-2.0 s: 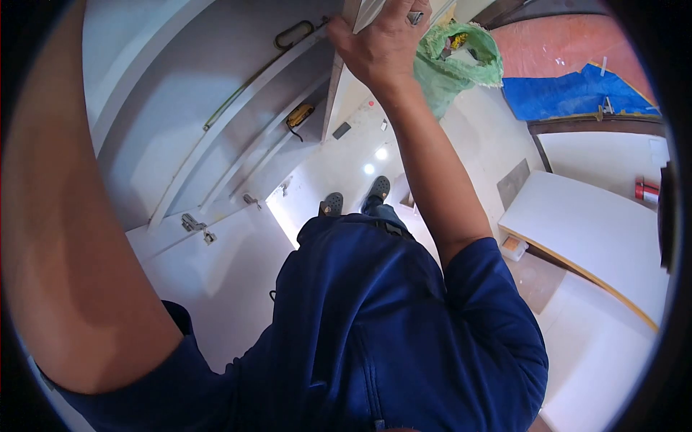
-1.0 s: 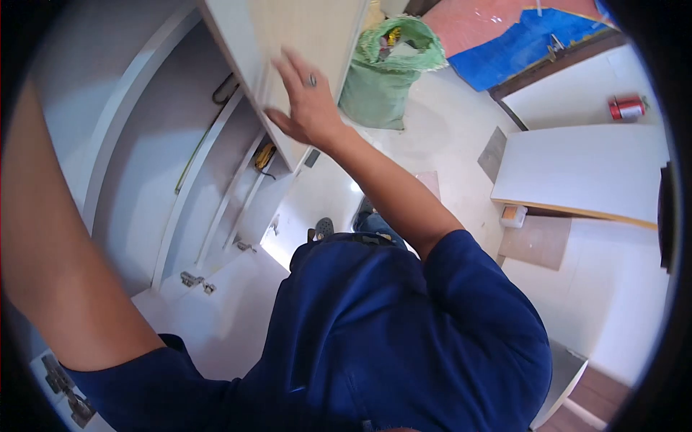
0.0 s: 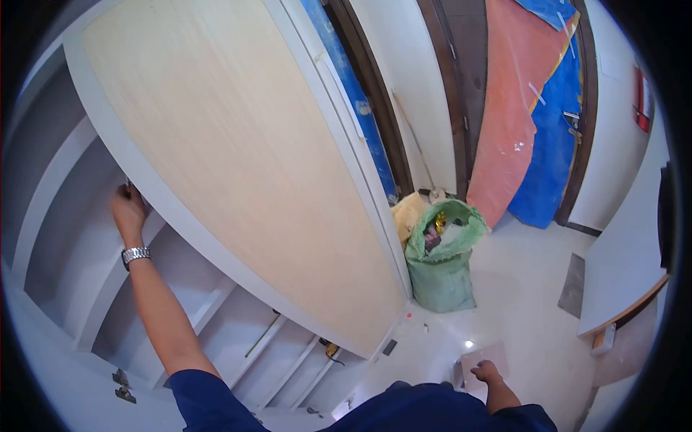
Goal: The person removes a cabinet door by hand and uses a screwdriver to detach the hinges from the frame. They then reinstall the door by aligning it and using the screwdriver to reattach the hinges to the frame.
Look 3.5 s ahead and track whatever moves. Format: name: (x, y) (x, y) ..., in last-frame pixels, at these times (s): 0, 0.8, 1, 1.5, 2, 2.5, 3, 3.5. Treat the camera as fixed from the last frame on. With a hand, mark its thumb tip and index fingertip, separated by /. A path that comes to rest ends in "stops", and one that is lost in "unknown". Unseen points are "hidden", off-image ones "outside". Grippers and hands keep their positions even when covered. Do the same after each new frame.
small screwdriver: (128, 189) (123, 188) (118, 186) (112, 187) (112, 188) (117, 192) (122, 190) (124, 185)
left hand: (133, 184)/(130, 190) (129, 182)/(125, 184) (126, 179)/(121, 177) (126, 184)/(123, 176) (126, 181)/(124, 178) (125, 182)/(124, 180) (126, 183)/(127, 186) (128, 182)/(127, 188)
right hand: (472, 371)/(479, 367) (467, 370)/(474, 365) (467, 367)/(473, 367) (472, 381)/(479, 378) (473, 377)/(479, 376) (468, 377)/(473, 376) (478, 364)/(480, 374) (462, 370)/(465, 368)

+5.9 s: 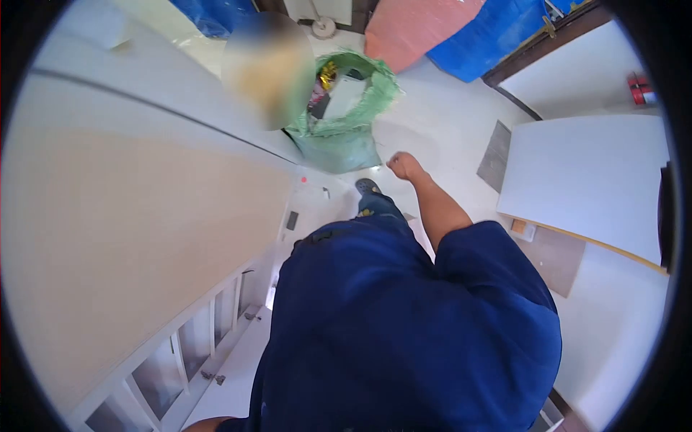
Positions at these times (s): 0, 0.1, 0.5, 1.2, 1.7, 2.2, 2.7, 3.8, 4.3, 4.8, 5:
small screwdriver: hidden hidden (309, 271) (327, 231) (317, 220) (328, 213) hidden hidden (367, 277) (343, 269) hidden

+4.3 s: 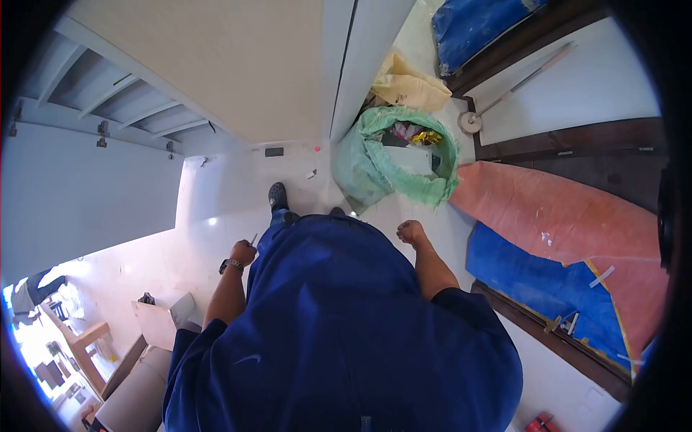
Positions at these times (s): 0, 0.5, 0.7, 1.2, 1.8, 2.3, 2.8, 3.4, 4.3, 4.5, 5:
small screwdriver: (253, 241) (252, 215) hidden hidden hidden hidden hidden hidden (253, 224) (253, 224) (229, 219)
left hand: (253, 248)/(251, 247) (253, 224)/(248, 223) (255, 224)/(249, 225) (262, 216)/(256, 216) (260, 206)/(254, 207) (257, 205)/(251, 206) (257, 206)/(251, 207) (259, 222)/(253, 222) (258, 236)/(254, 236) (259, 236)/(253, 237) (235, 225)/(232, 226)
right hand: (395, 232)/(397, 230) (395, 226)/(395, 224) (393, 233)/(392, 231) (390, 223)/(388, 219) (385, 208)/(384, 202) (383, 203)/(382, 195) (383, 200)/(382, 191) (383, 196)/(382, 186) (381, 220)/(379, 216) (382, 223)/(380, 221) (376, 229)/(376, 223)

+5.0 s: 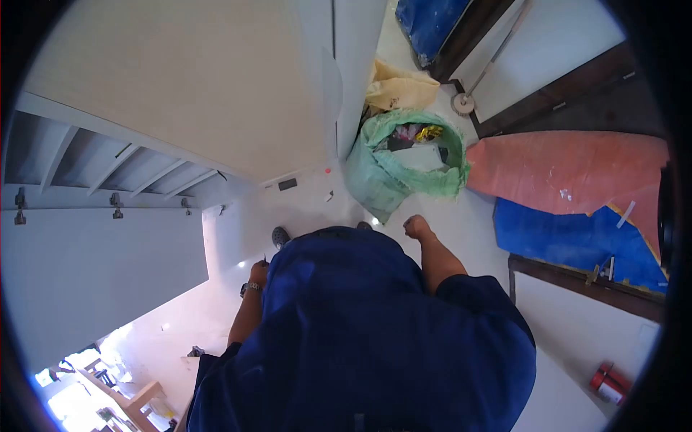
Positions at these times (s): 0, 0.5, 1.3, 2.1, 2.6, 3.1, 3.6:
light wood cabinet door with white border: (205, 81) (205, 81) (205, 81) outside hidden (201, 72) (207, 79)
small screwdriver: (264, 259) (201, 214) (120, 167) (102, 160) (148, 188) (320, 296) (291, 343)
left hand: (271, 264)/(268, 265) (208, 215)/(208, 211) (122, 161)/(122, 159) (107, 159)/(110, 160) (135, 191)/(142, 186) (101, 134)/(108, 124) (118, 122)/(122, 114)
right hand: (405, 233)/(404, 227) (224, 202)/(228, 201) (152, 172)/(152, 170) (92, 149)/(85, 127) (133, 190)/(145, 178) (311, 299)/(317, 299) (280, 341)/(288, 342)

